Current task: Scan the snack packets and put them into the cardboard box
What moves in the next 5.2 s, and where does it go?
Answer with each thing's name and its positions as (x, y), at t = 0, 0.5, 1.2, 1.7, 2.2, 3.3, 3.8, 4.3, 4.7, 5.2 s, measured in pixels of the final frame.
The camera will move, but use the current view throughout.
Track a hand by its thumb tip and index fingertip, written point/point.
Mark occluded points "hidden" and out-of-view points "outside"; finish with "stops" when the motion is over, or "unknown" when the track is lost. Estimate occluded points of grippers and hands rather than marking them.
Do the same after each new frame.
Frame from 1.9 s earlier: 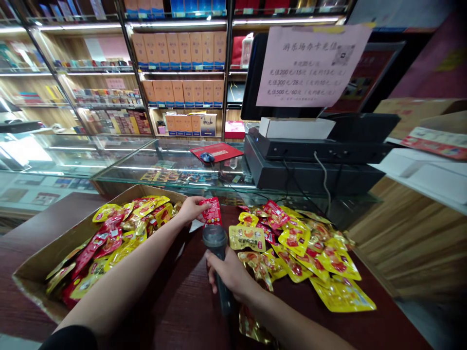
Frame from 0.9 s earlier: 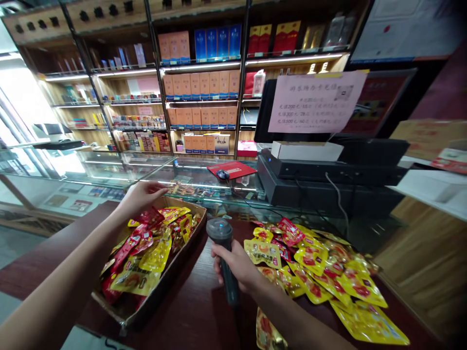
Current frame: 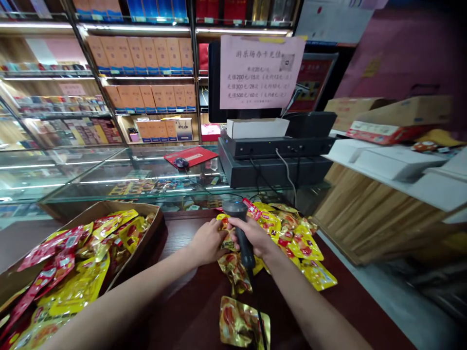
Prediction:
black handheld barcode scanner: (240, 228) (209, 232) (198, 250) (199, 252) (199, 252) (201, 253) (195, 247) (140, 251) (215, 232) (223, 227)
pale yellow snack packet: (228, 233) (195, 232) (179, 214) (180, 212) (182, 213) (185, 213) (179, 206) (85, 237) stops
small bright yellow snack packet: (198, 229) (198, 229) (198, 229) (198, 229) (198, 229) (198, 229) (198, 229) (198, 229) (196, 233) (200, 219)
left hand: (230, 253)/(228, 238) (194, 232)/(195, 229) (189, 214)/(189, 211) (188, 211)/(186, 206) (188, 212)/(185, 207) (189, 213)/(187, 206) (182, 205)/(180, 199) (100, 206)/(96, 201) (203, 229)/(203, 225) (199, 228)/(201, 223)
right hand: (228, 219)/(230, 226) (194, 225)/(199, 233) (184, 243)/(190, 250) (184, 249)/(190, 249) (184, 251)/(189, 253) (185, 247)/(193, 252) (180, 242)/(187, 248) (112, 249)/(127, 250) (201, 221)/(204, 229) (210, 217)/(214, 226)

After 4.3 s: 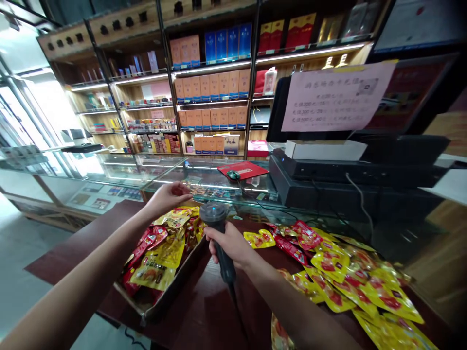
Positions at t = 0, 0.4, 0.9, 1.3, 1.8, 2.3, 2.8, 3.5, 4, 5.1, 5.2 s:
black handheld barcode scanner: (220, 236) (274, 241) (280, 240) (273, 246) (256, 258) (254, 261) (255, 260) (260, 256) (242, 238) (323, 257) (327, 258)
small bright yellow snack packet: (253, 239) (255, 238) (254, 229) (246, 221) (245, 219) (243, 220) (243, 221) (243, 222) (213, 201) (179, 213) (179, 213)
left hand: (195, 198)/(190, 194) (256, 238)/(256, 235) (250, 236)/(251, 233) (249, 220)/(248, 218) (249, 219)/(245, 218) (249, 220)/(246, 219) (250, 222)/(246, 220) (251, 222)/(247, 221) (219, 204)/(217, 200) (285, 236)/(285, 225) (292, 242)/(293, 224)
right hand: (204, 229)/(209, 233) (261, 228)/(263, 237) (268, 228)/(271, 237) (259, 235)/(263, 243) (243, 250)/(248, 256) (242, 253)/(245, 258) (242, 253)/(246, 258) (247, 245)/(251, 252) (229, 227)/(233, 235) (308, 239)/(309, 249) (314, 239)/(314, 250)

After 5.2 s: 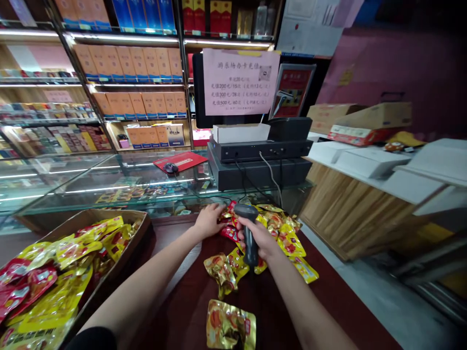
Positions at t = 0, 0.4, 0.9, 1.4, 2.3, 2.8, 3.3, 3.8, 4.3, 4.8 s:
black handheld barcode scanner: (249, 231) (234, 238) (193, 235) (199, 240) (186, 260) (178, 255) (178, 260) (179, 260) (178, 259) (162, 266)
gold foil snack packet: (225, 216) (204, 237) (184, 242) (170, 225) (171, 219) (166, 212) (168, 217) (168, 218) (168, 216) (79, 206)
left hand: (227, 224)/(227, 207) (196, 249)/(203, 240) (182, 251)/(177, 241) (172, 230)/(166, 221) (170, 217)/(172, 214) (162, 210)/(166, 206) (167, 212)/(168, 213) (167, 212)/(170, 212) (167, 214)/(169, 211) (77, 214)/(79, 203)
right hand: (239, 217)/(240, 228) (223, 227)/(225, 236) (176, 229)/(183, 237) (187, 236)/(195, 243) (171, 254)/(178, 263) (163, 252)/(168, 258) (161, 258)/(167, 268) (163, 255)/(168, 266) (162, 256)/(167, 266) (142, 267)/(155, 276)

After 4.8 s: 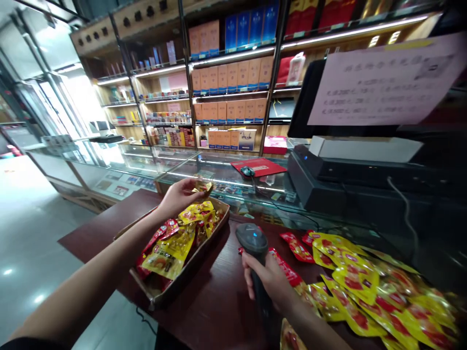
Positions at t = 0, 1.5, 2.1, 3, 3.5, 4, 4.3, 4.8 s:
black handheld barcode scanner: (256, 260) (282, 253) (269, 261) (267, 262) (266, 262) (268, 257) (252, 252) (265, 252)
gold foil snack packet: (204, 188) (172, 220) stops
red snack packet: hidden (252, 226) (250, 213) (252, 215) (251, 216) (237, 198) (192, 186) (191, 201)
left hand: (206, 194)/(204, 186) (263, 233)/(253, 226) (257, 210)/(253, 209) (258, 213)/(254, 212) (258, 213)/(254, 212) (243, 196)/(238, 195) (195, 177)/(193, 177) (238, 197)/(233, 198)
right hand: (242, 251)/(246, 264) (269, 239)/(272, 250) (255, 251)/(258, 259) (253, 254)/(256, 261) (253, 253)/(256, 260) (254, 247)/(257, 260) (238, 243)/(243, 252) (250, 242)/(255, 254)

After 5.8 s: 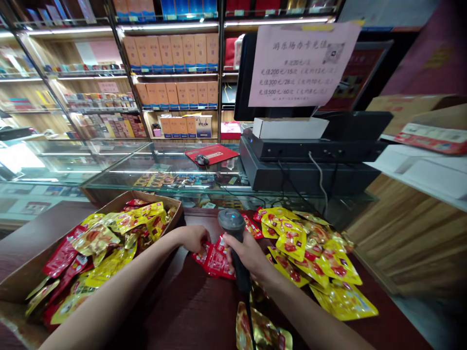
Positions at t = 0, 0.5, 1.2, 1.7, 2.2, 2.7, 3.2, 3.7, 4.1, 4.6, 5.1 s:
black handheld barcode scanner: (235, 243) (226, 257) (221, 265) (222, 265) (222, 264) (222, 262) (203, 248) (181, 254) (239, 246) (238, 239) (233, 247)
red snack packet: (203, 255) (205, 209) (206, 214) (206, 214) (206, 214) (206, 215) (165, 188) hidden hidden hidden hidden
red snack packet: (219, 262) (219, 262) (219, 262) (219, 262) (219, 262) (219, 262) (219, 262) (219, 262) (219, 262) (225, 258) (206, 221)
left hand: (201, 252)/(207, 246) (211, 219)/(208, 213) (211, 218)/(209, 214) (212, 219)/(208, 215) (211, 220)/(207, 217) (212, 220)/(209, 216) (170, 195)/(170, 192) (146, 202)/(148, 199) (226, 235)/(220, 231) (223, 271)/(226, 244) (207, 226)/(205, 218)
right hand: (222, 235)/(227, 239) (211, 251)/(216, 256) (207, 260)/(211, 263) (207, 260)/(212, 264) (206, 259)/(213, 265) (208, 258)/(213, 265) (185, 242)/(192, 251) (162, 251)/(172, 254) (225, 235)/(228, 246) (226, 229)/(230, 239) (221, 237)/(226, 247)

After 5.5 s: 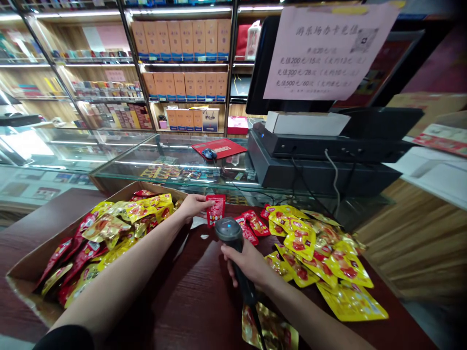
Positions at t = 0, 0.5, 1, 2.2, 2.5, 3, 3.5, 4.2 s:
black handheld barcode scanner: (234, 252) (231, 258) (231, 257) (180, 232) (153, 234) (262, 220) (262, 227) (239, 242)
red snack packet: (215, 210) (217, 209) (217, 209) (149, 182) (118, 207) stops
red snack packet: (247, 231) (247, 231) (247, 231) (247, 231) (247, 231) (247, 231) (234, 225) (214, 217)
left hand: (218, 203)/(214, 204) (219, 203)/(216, 204) (220, 205)/(216, 205) (146, 174)/(147, 174) (125, 172)/(127, 173) (233, 222)/(223, 225) unknown
right hand: (221, 247)/(226, 254) (216, 254)/(220, 254) (217, 253)/(221, 256) (161, 223)/(170, 231) (129, 227)/(141, 232) (245, 213)/(246, 220) (247, 218)/(250, 226) (225, 225)/(228, 240)

